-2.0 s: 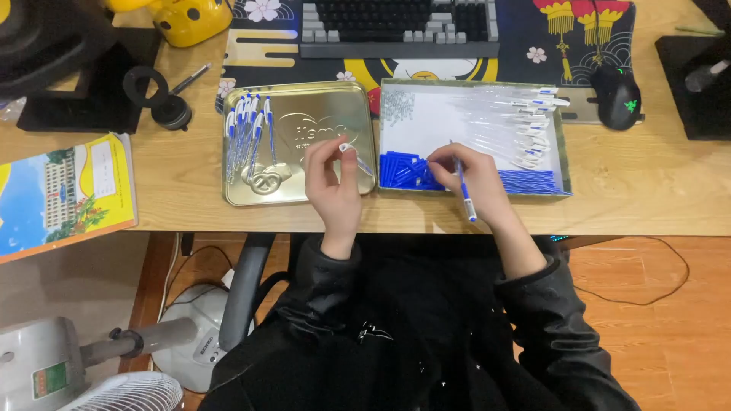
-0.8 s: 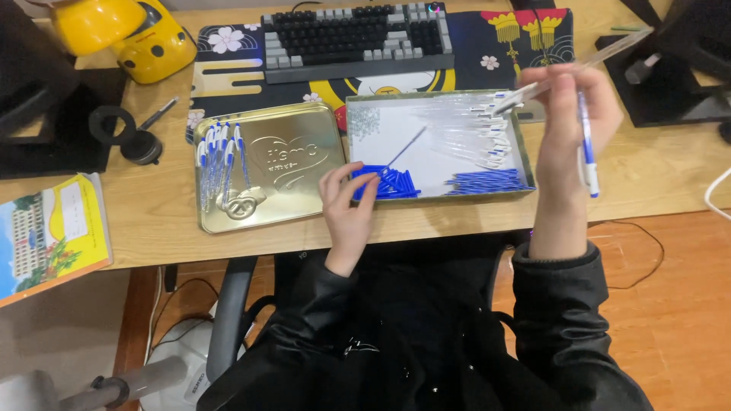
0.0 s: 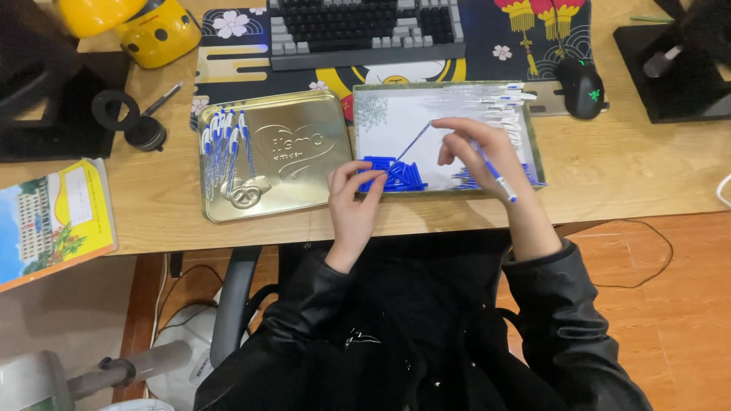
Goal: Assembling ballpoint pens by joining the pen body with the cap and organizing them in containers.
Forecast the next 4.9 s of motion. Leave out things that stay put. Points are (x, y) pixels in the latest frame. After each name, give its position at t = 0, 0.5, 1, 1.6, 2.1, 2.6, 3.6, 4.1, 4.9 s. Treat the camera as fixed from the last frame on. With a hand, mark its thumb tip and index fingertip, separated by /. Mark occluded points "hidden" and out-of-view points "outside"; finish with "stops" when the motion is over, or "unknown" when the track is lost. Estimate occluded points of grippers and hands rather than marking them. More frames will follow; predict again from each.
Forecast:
blue and white ballpoint pen: (492, 170) (433, 124) (439, 167) (523, 195) (573, 185) (566, 192) (468, 244) (505, 230) (490, 241)
thin blue ink refill: (409, 147) (368, 131) (384, 137) (486, 174) hidden hidden hidden hidden hidden
clear pen barrel with white clip: hidden hidden hidden hidden hidden (243, 147) (429, 218) (416, 182) (433, 197)
clear pen barrel with white clip: (247, 142) (247, 142) (247, 142) (247, 142) (246, 141) (258, 143) (243, 166) stops
left hand: (385, 177)/(382, 175) (359, 169)/(359, 168) (368, 174)/(365, 173) (294, 163)/(288, 155) (270, 164)/(256, 151) (274, 164)/(264, 155) (424, 226)/(431, 200) (411, 180)/(406, 158) (422, 192)/(422, 179)
right hand: (446, 136)/(431, 127) (403, 129)/(405, 133) (384, 142)/(372, 137) (501, 174)/(495, 170) (547, 155)/(538, 154) (538, 158)/(534, 154) (423, 224)/(418, 214) (463, 195)/(467, 177) (438, 206)/(439, 200)

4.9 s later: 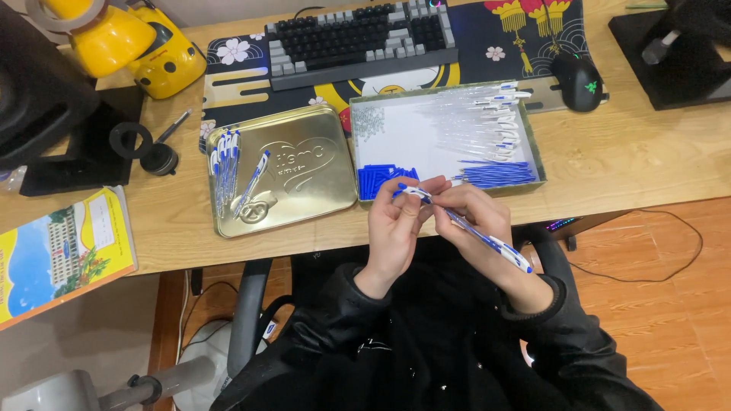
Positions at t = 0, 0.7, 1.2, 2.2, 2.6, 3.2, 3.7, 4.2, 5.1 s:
blue and white ballpoint pen: (485, 237) (495, 241) (555, 227) (432, 206) (399, 208) (428, 192) (539, 142) (495, 139) (448, 154)
clear pen barrel with white clip: (427, 199) (426, 210) (401, 199) (337, 167) (333, 158) (392, 153) (504, 76) (483, 100) hidden
blue pen plunger: hidden (421, 188) (503, 176) (403, 181) hidden hidden hidden hidden hidden
left hand: (416, 194)/(416, 182) (428, 202)/(417, 180) (416, 199)/(415, 189) (314, 175)/(302, 173) (306, 174)/(294, 175) (360, 183)/(353, 181) (370, 186)/(368, 181) stops
right hand: (433, 207)/(433, 201) (456, 192)/(439, 186) (520, 170)/(522, 175) (407, 185)/(400, 177) (381, 190)/(374, 183) (388, 155)/(387, 149) (492, 74)/(486, 78) (485, 114)/(488, 106) (402, 117)/(399, 117)

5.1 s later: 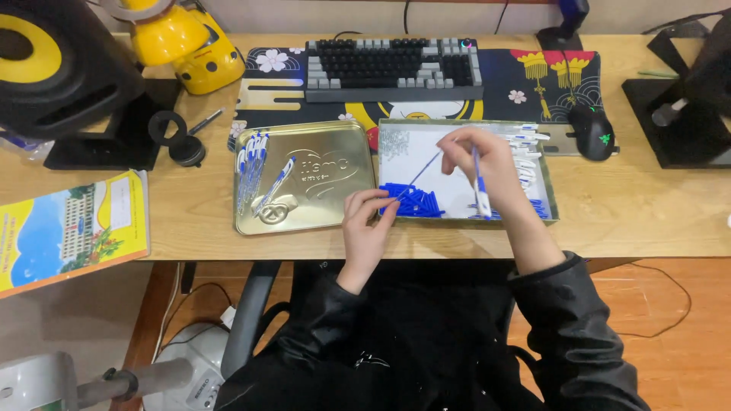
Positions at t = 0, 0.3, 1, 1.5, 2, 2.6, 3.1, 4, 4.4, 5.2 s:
blue and white ballpoint pen: (480, 183) (441, 164) (431, 210) (516, 230) (527, 228) (565, 224) (550, 234) (517, 272) (517, 272) (557, 278)
thin blue ink refill: (419, 175) (396, 164) (400, 166) (494, 198) (495, 198) hidden hidden hidden hidden hidden
clear pen barrel with white clip: (274, 186) (274, 186) (274, 186) (274, 186) (285, 182) (372, 203) (424, 232) (464, 225) (464, 228) (456, 235)
blue pen plunger: hidden hidden hidden hidden hidden (379, 194) (420, 224) (435, 222) (439, 226) (504, 232)
left hand: (398, 204)/(395, 201) (390, 201)/(388, 203) (390, 204)/(391, 203) (300, 179)/(284, 166) (289, 185)/(288, 174) (371, 207)/(376, 191) (426, 234)/(428, 217) (456, 227)/(456, 213) (459, 229)/(461, 216) (455, 236)/(468, 224)
right hand: (440, 143)/(437, 142) (442, 165)/(438, 167) (392, 181)/(386, 173) (505, 208)/(499, 203) (515, 208)/(508, 201) (522, 192)/(487, 208) (505, 198)/(499, 192) (469, 237)/(471, 229) (470, 235)/(470, 229) (522, 228)/(519, 226)

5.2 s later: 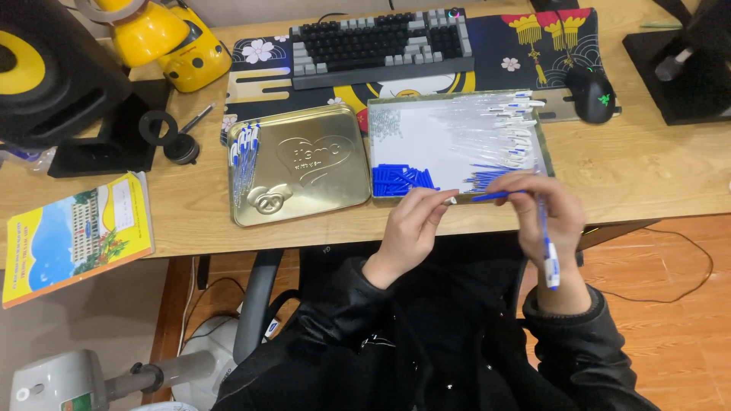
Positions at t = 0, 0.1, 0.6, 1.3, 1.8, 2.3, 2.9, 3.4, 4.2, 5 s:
blue and white ballpoint pen: (546, 237) (568, 223) (453, 181) (448, 196) (470, 191) (574, 115) (529, 126) (526, 135) (523, 139) (519, 140)
clear pen barrel with white clip: (443, 203) (435, 198) (368, 188) (417, 163) (442, 137) (563, 44) (512, 106) (500, 109) (495, 113) hidden
blue pen plunger: (491, 196) (512, 182) (434, 176) hidden hidden hidden hidden hidden hidden hidden
left hand: (444, 205)/(457, 193) (433, 206)/(443, 188) (361, 178)/(356, 164) (371, 172)/(372, 171) (427, 191)/(427, 181) (430, 201)/(433, 196) (425, 197)/(428, 192) stops
right hand: (508, 191)/(506, 189) (536, 177)/(534, 180) (430, 167)/(432, 156) (415, 177)/(411, 164) (434, 155)/(434, 152) (544, 68)/(539, 67) (527, 101)/(525, 97) (519, 113)/(518, 106) (512, 123)/(511, 114) (465, 103)/(458, 112)

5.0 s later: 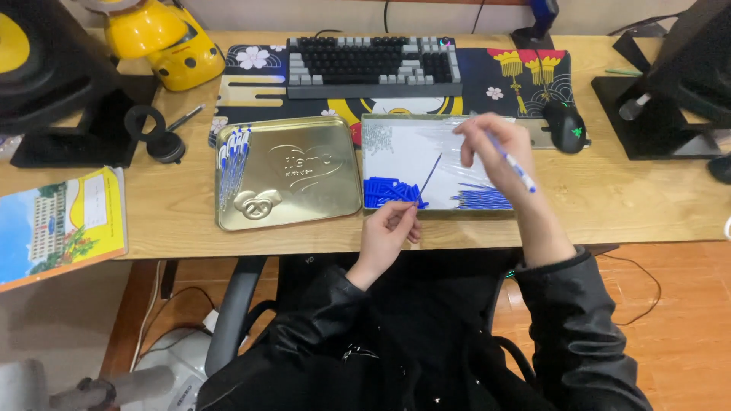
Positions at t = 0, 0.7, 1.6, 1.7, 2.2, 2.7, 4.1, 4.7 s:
blue and white ballpoint pen: (511, 161) (414, 142) (512, 209) (518, 209) (511, 229) (481, 242) stops
thin blue ink refill: (428, 178) (378, 170) (477, 189) (478, 191) hidden hidden hidden hidden
clear pen barrel with white clip: hidden hidden hidden hidden (247, 168) (418, 225) (425, 199) (428, 202)
blue pen plunger: hidden hidden hidden hidden hidden (445, 216) (401, 193) (405, 200)
left hand: (414, 211)/(417, 207) (379, 203)/(389, 199) (276, 174)/(255, 160) (275, 176)/(255, 162) (253, 180)/(244, 160) (413, 233)/(423, 213) (413, 200)/(413, 186) (420, 204)/(421, 191)
right hand: (463, 123)/(455, 132) (385, 123)/(381, 130) (497, 199)/(491, 198) (504, 200)/(494, 197) (470, 210)/(460, 201) (445, 222)/(446, 210) (441, 217)/(443, 204) (440, 211)/(437, 206)

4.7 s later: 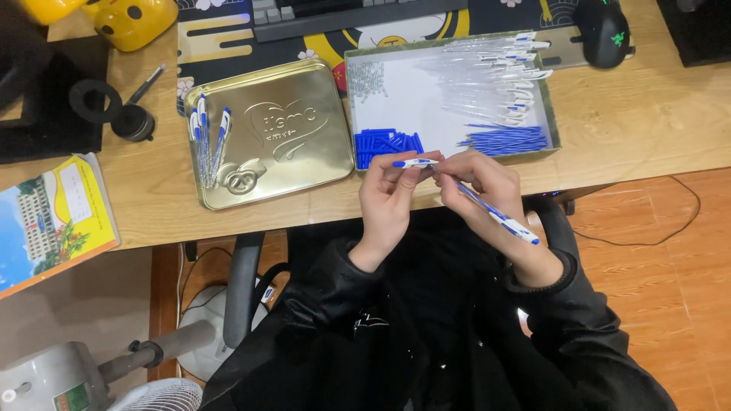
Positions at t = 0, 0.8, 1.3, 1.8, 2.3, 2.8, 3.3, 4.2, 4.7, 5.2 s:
blue and white ballpoint pen: (491, 210) (526, 213) (412, 173) (422, 208) (472, 191) (604, 138) (517, 97) (425, 88) (459, 156) (512, 153)
clear pen barrel with white clip: (425, 164) (436, 188) (382, 199) (394, 198) (457, 132) (635, 39) (497, 62) hidden hidden hidden
blue pen plunger: (397, 164) (469, 178) (384, 145) hidden hidden hidden hidden hidden hidden hidden
thin blue ink refill: hidden hidden hidden hidden hidden (440, 151) (436, 147) (408, 131) (412, 130) (493, 128)
left hand: (416, 168)/(416, 151) (446, 190)/(448, 180) (393, 172)/(396, 163) (358, 150)/(361, 150) (427, 179)/(431, 161) (421, 181)/(429, 167) (418, 180)/(423, 166) (407, 172)/(410, 159) (411, 171)/(416, 160) (413, 174)/(423, 168)
right hand: (440, 173)/(437, 168) (482, 170)/(479, 165) (391, 167)/(386, 148) (389, 194)/(382, 168) (440, 146)/(445, 135) (594, 51)/(582, 45) (512, 64)/(511, 56) (399, 88)/(409, 96) (409, 142)/(405, 145) (524, 131)/(506, 127)

